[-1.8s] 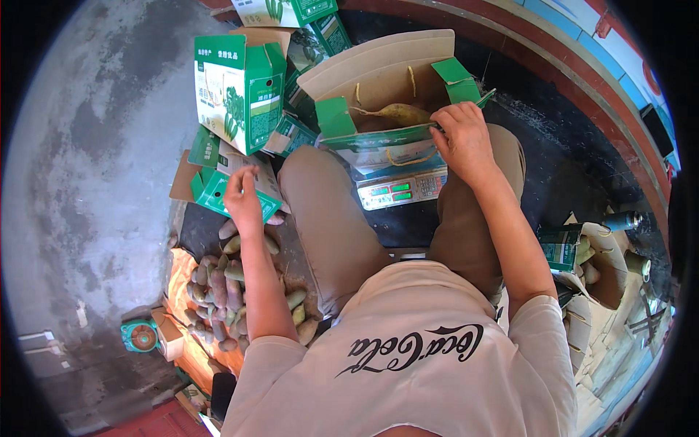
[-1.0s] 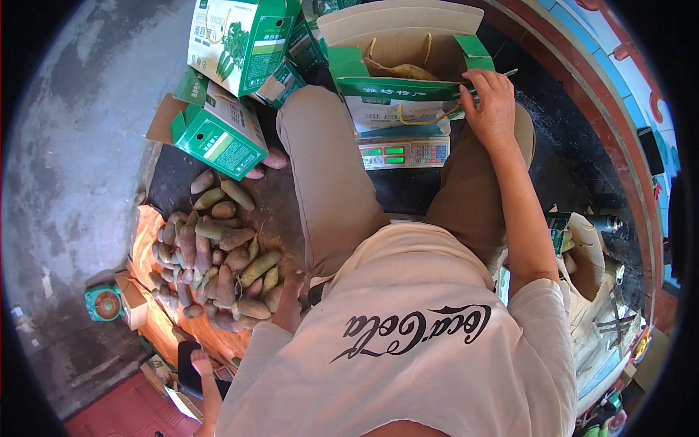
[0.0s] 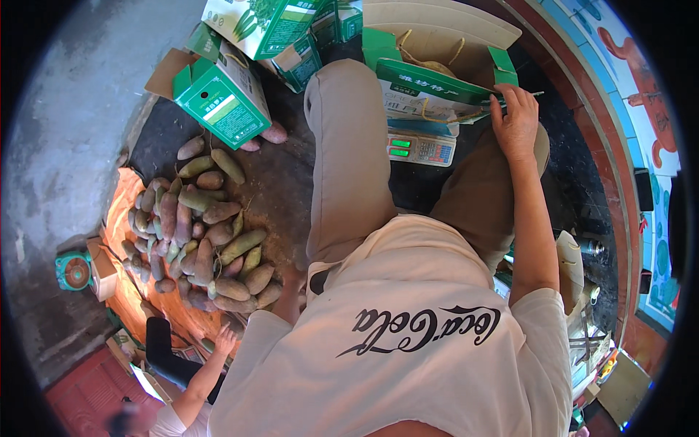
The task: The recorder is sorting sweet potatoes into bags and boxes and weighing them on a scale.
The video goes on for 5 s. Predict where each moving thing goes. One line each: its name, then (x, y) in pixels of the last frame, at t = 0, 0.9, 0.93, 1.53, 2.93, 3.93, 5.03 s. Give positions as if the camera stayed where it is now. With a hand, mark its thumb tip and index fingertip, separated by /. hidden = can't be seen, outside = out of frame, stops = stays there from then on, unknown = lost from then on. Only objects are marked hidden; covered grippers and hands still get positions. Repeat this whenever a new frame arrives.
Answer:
long green sweet potato: (242, 245) (242, 245) (242, 245) (242, 245) (242, 245) (267, 209) (364, 16)
left hand: (298, 260)/(289, 251) (260, 260)/(243, 254) (261, 260)/(244, 254) (246, 279)/(232, 272) (262, 255)/(260, 252) (253, 214)/(240, 215) (354, 3)/outside
right hand: (499, 100)/(503, 90) (508, 100)/(510, 89) (510, 100)/(512, 89) (510, 99)/(512, 88) (516, 104)/(518, 96) (500, 108)/(503, 95) (494, 116)/(501, 107)

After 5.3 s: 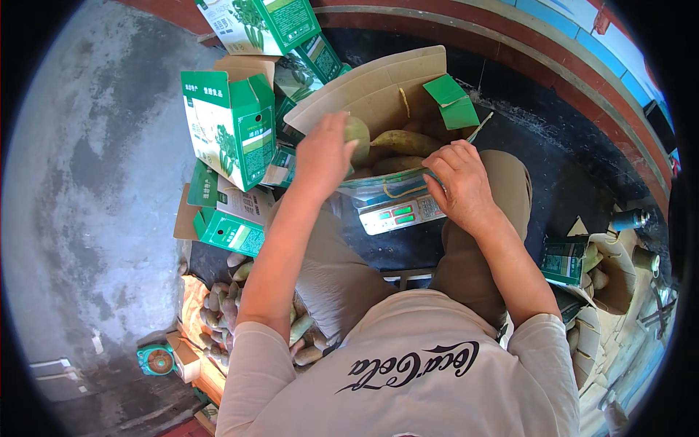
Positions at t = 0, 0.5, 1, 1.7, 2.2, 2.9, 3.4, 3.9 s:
long green sweet potato: (356, 139) (396, 142) stops
open-top carton with rope handles: (579, 336) (579, 336) (579, 336) (579, 336) (579, 336) (569, 344) (566, 344) (541, 379)
left hand: (353, 143)/(347, 115) (329, 140)/(324, 123) (298, 147)/(300, 141) (294, 155)/(298, 149) (295, 153)/(300, 147) (294, 147)/(299, 142) stops
right hand: (436, 178)/(434, 166) (435, 173)/(433, 162) (438, 159)/(435, 146) (521, 159)/(525, 152) (525, 265)/(529, 261) (543, 295)/(548, 287) (542, 309)/(545, 304) (500, 376)/(503, 369)

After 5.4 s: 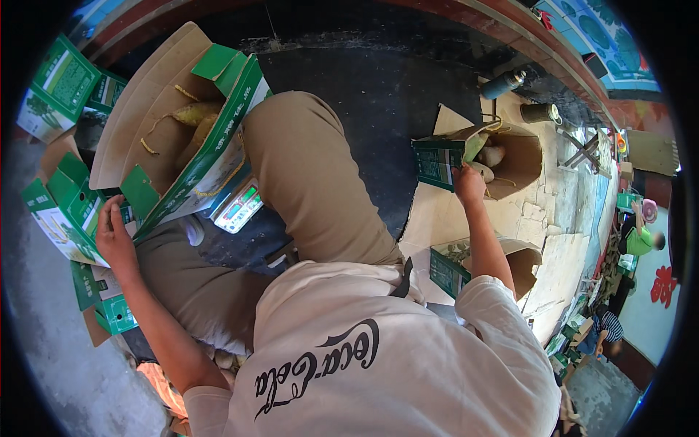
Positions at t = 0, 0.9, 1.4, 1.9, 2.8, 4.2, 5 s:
open-top carton with rope handles: (491, 269) (500, 202) (497, 199) (497, 199) (497, 199) (497, 199) (438, 136)
right hand: (454, 169)/(463, 169) (521, 253)/(520, 251) (436, 106)/(434, 96) (115, 385)/(107, 395) (94, 325)/(98, 304) (210, 107)/(205, 114) (463, 119)/(467, 108)

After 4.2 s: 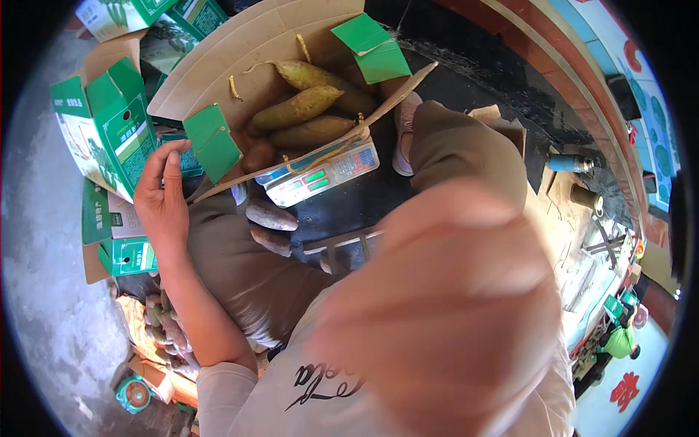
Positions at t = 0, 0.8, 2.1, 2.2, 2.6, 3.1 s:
open-top carton with rope handles: (500, 129) (506, 189) (461, 66) stops
open-top carton with rope handles: hidden hidden (561, 237) (561, 237) (552, 238) (513, 193)
right hand: (539, 193)/(521, 187) (535, 186)/(541, 178) (519, 186)/(537, 172) (539, 203)/(563, 194) (542, 259)/(551, 260) (501, 212)/(504, 212)

